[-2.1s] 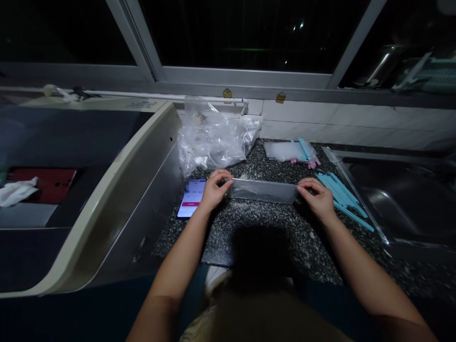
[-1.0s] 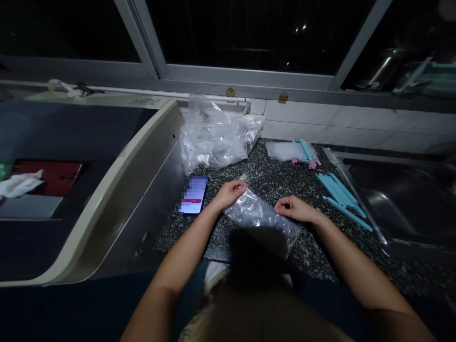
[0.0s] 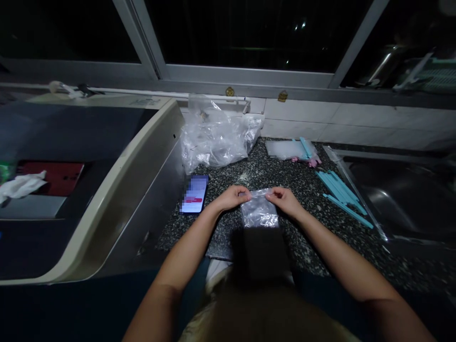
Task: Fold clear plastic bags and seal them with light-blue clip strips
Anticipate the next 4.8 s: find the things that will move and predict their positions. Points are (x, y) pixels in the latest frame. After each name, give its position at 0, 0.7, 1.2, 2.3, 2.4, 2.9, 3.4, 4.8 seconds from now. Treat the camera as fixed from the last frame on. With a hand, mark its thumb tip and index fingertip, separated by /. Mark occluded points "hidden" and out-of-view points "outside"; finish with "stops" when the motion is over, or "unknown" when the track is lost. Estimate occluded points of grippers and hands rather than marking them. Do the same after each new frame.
narrow folded clear plastic bag: (263, 231) (259, 221) (261, 209) (250, 206) (250, 206) (249, 207) (248, 208) (241, 205)
light-blue clip strip: (349, 211) (349, 211) (349, 211) (341, 204) (342, 206) (332, 196) (254, 181) (252, 185)
left hand: (254, 199)/(250, 199) (256, 193)/(254, 196) (261, 202)/(257, 204) (252, 188)/(253, 187) (252, 188)/(252, 186) (249, 190)/(250, 189) (247, 190)/(251, 185) (246, 182)/(243, 186)
right hand: (265, 196)/(269, 200) (274, 188)/(275, 193) (280, 184)/(280, 188) (343, 202)/(348, 202) (348, 209)/(353, 209) (338, 202)/(338, 203) (268, 188)/(267, 186) (274, 181)/(273, 183)

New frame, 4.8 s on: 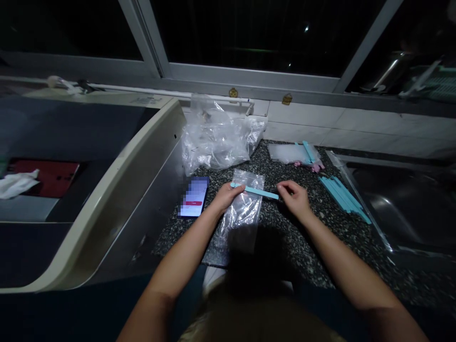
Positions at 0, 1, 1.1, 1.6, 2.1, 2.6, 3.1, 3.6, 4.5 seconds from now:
narrow folded clear plastic bag: (242, 210) (248, 215) (248, 216) (247, 216) (233, 208) (232, 209) stops
light-blue clip strip: (255, 191) (256, 192) (256, 193) (255, 192) (241, 185) (236, 187) (246, 189) (269, 190) (275, 194)
left hand: (248, 187)/(244, 190) (243, 179)/(251, 195) (243, 180)/(251, 196) (241, 179)/(251, 190) (228, 175)/(230, 186) (222, 177)/(228, 188) (223, 177)/(230, 185) (225, 177)/(231, 184) (227, 179)/(232, 187)
right hand: (277, 187)/(275, 188) (266, 198)/(265, 194) (266, 198)/(265, 194) (266, 197)/(264, 194) (254, 189)/(252, 186) (251, 189)/(249, 186) (266, 185)/(264, 182) (281, 186)/(278, 183) (281, 194)/(279, 192)

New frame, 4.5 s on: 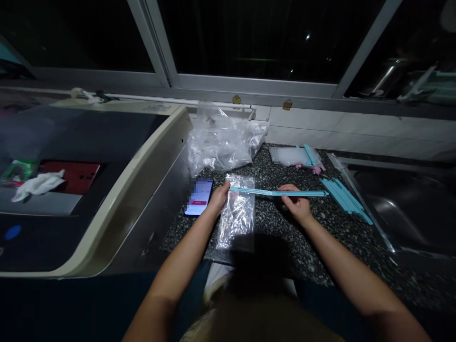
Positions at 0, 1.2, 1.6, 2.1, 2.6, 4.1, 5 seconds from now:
narrow folded clear plastic bag: (237, 212) (250, 218) (250, 220) (247, 218) (247, 217) (245, 221) (238, 231)
light-blue clip strip: (276, 193) (283, 190) (280, 197) (276, 199) (274, 195) (249, 194) (254, 204)
left hand: (231, 180)/(235, 188) (248, 198)/(250, 199) (251, 198)/(251, 202) (248, 192)/(244, 200) (247, 193)/(244, 199) (247, 191)/(244, 203) (247, 196)/(244, 201)
right hand: (282, 195)/(281, 192) (280, 190)/(280, 189) (274, 197)/(274, 195) (270, 200)/(270, 198) (277, 197)/(276, 194) (269, 198)/(269, 187) (260, 212)/(263, 212)

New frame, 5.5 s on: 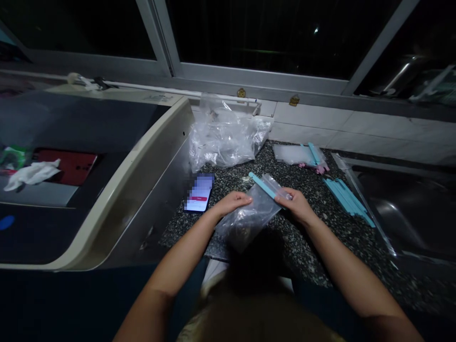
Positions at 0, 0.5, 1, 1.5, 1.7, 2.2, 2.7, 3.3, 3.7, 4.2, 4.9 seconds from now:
narrow folded clear plastic bag: (251, 212) (262, 215) (247, 212) (245, 213) (246, 221) (284, 172) (298, 150) (293, 153) stops
light-blue clip strip: (264, 187) (268, 189) (247, 184) (247, 186) (255, 194) (297, 159) (313, 148) (308, 150) (310, 154) stops
wide clear zip bag: (223, 124) (223, 124) (223, 124) (223, 124) (223, 124) (223, 124) (223, 124) (223, 124) (226, 133) (223, 130) (267, 191)
left hand: (253, 199)/(251, 206) (256, 206)/(253, 210) (239, 182)/(235, 183) (239, 182)/(236, 183) (248, 189)/(244, 188) (270, 184)/(266, 183) (275, 146)/(277, 147) (272, 146)/(270, 144) (214, 128)/(212, 125) (214, 126)/(213, 120) (253, 148)/(256, 147)
right hand: (274, 198)/(274, 197) (279, 199)/(280, 199) (263, 204)/(264, 209) (259, 209)/(262, 208) (268, 203)/(268, 198) (304, 173)/(305, 175) (316, 156)/(318, 158) (313, 149)/(318, 146) (241, 131)/(241, 129) (226, 116)/(225, 119) (296, 181)/(286, 181)

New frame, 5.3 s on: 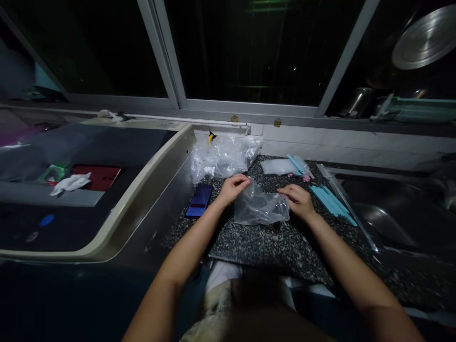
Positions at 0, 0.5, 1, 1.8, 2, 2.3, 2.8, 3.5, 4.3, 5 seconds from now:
wide clear zip bag: (261, 204) (253, 203) (248, 205) (252, 206) (262, 194) (277, 191) (273, 190) (284, 199) (274, 208) (262, 208)
left hand: (250, 182)/(250, 185) (229, 183)/(231, 184) (226, 187)/(228, 190) (229, 187)/(229, 186) (236, 193)/(235, 187) (250, 206)/(251, 198) (239, 196)/(241, 195) (259, 205)/(260, 202) unknown
right hand: (282, 194)/(276, 193) (282, 193)/(279, 195) (279, 192)/(277, 194) (273, 212)/(274, 215) (285, 197)/(286, 202) (288, 194)/(290, 199) (295, 192)/(299, 197) (276, 204)/(276, 209) (295, 206)/(289, 206) (301, 214)/(293, 214)

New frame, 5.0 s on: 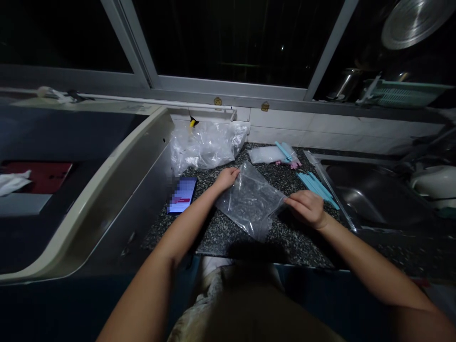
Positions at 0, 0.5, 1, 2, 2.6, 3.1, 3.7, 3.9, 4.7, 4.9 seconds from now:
wide clear zip bag: (250, 199) (245, 188) (244, 196) (261, 180) (256, 204) (256, 195) (259, 202) (252, 203) (245, 204) (252, 200)
left hand: (238, 170)/(237, 178) (219, 166)/(221, 174) (212, 175)/(216, 185) (259, 178)/(261, 180) (223, 154)/(222, 160) (236, 193)/(232, 194) (238, 199)/(241, 208) (233, 199)/(240, 205) (217, 182)/(217, 183) (218, 172)/(221, 171)
right hand: (289, 203)/(281, 203) (270, 195)/(274, 201) (279, 189)/(278, 196) (271, 198)/(264, 196) (310, 174)/(310, 176) (282, 172)/(284, 174) (242, 163)/(250, 166) (245, 160)/(249, 164) (262, 186)/(263, 187) (265, 181)/(266, 182)

